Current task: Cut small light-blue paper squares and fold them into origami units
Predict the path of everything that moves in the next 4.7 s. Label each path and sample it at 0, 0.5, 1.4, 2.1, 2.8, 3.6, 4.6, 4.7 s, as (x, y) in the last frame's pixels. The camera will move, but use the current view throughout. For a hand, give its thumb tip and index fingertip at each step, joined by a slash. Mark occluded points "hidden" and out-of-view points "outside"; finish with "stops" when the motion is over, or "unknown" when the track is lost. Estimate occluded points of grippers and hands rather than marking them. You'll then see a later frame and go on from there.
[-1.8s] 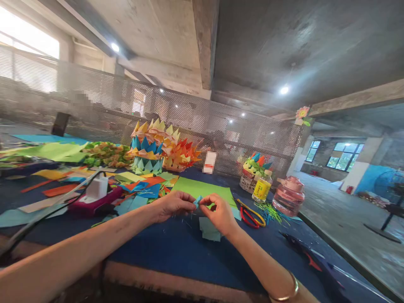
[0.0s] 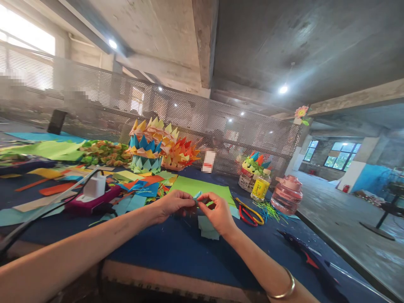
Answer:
right hand: (198, 203)/(197, 202) (199, 203)/(196, 204) (204, 198)/(203, 191) (200, 201)/(205, 191) (202, 200)/(201, 199) (198, 203)/(197, 201) stops

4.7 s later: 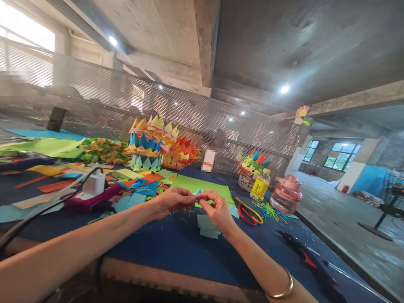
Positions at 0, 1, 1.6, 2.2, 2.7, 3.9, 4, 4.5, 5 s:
right hand: (200, 201)/(194, 199) (198, 202)/(204, 188) (202, 199)/(203, 190) (201, 200)/(206, 190) (202, 198)/(201, 197) (198, 201)/(198, 200) (198, 203)/(199, 200) (198, 202)/(197, 200) (197, 202)/(195, 201)

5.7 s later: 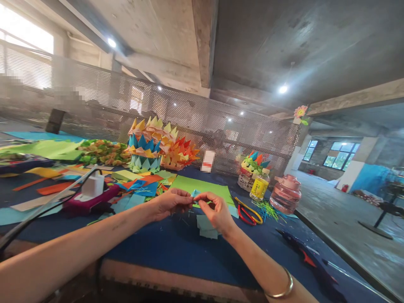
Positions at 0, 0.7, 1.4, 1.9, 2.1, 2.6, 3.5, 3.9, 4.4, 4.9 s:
left hand: (197, 199)/(192, 205) (198, 203)/(190, 210) (198, 200)/(195, 204) (196, 191)/(192, 194) stops
right hand: (199, 203)/(195, 203) (195, 204)/(203, 193) (199, 198)/(200, 201) (198, 199)/(199, 201) (200, 196)/(200, 199) (200, 197)/(202, 201) (198, 201)/(202, 202) (199, 200)/(203, 201) (197, 202)/(202, 196) (197, 202)/(196, 203)

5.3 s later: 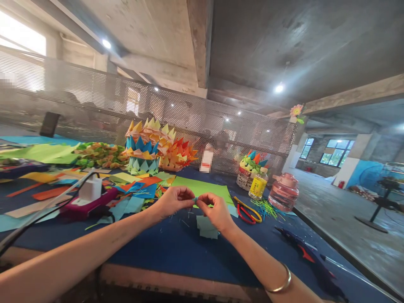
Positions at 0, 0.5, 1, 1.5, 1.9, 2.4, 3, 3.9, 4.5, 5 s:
right hand: (196, 201)/(197, 203) (198, 200)/(200, 199) (198, 202)/(198, 201) (199, 201)/(197, 198) (199, 200)/(197, 199) (198, 201)/(197, 200) (198, 201)/(195, 200) (199, 200)/(196, 199) (199, 203)/(194, 203) (202, 194)/(199, 198)

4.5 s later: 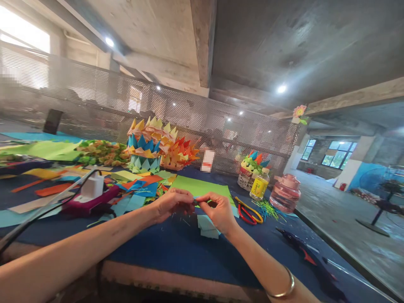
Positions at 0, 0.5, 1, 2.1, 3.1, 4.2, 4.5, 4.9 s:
light-blue folded origami unit: (195, 201) (198, 198) (196, 199) (195, 201) (210, 200) hidden hidden hidden
light-blue paper square: hidden hidden hidden hidden (209, 224) (209, 224) (202, 203) (193, 199)
left hand: (197, 199)/(195, 205) (198, 195)/(195, 203) (198, 198)/(194, 206) (196, 200)/(189, 205) (195, 193)/(189, 203) (196, 203)/(195, 206) (202, 206)/(198, 208) (196, 193)/(191, 198)
right hand: (200, 202)/(196, 202) (204, 194)/(200, 198) (197, 199)/(197, 204) (195, 204)/(197, 206) (216, 201)/(211, 201) (207, 203)/(203, 207) (196, 208)/(198, 190) (201, 204)/(200, 188)

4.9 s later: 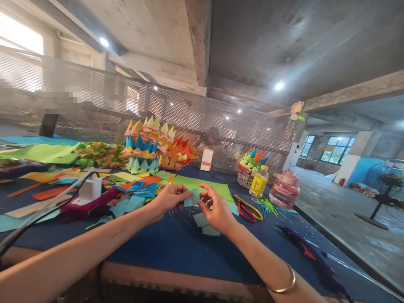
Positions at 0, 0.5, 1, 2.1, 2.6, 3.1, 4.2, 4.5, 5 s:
left hand: (195, 192)/(190, 197) (197, 197)/(191, 202) (199, 196)/(197, 202) (199, 202)/(196, 203) (199, 205)/(194, 210) (198, 204)/(192, 210) (199, 198)/(194, 202) (197, 194)/(195, 201) (197, 197)/(196, 204)
right hand: (201, 202)/(199, 187) (195, 207)/(194, 205) (198, 199)/(201, 202) (196, 199)/(201, 207) (196, 199)/(200, 206) (197, 202)/(202, 209) (201, 196)/(201, 199) stops

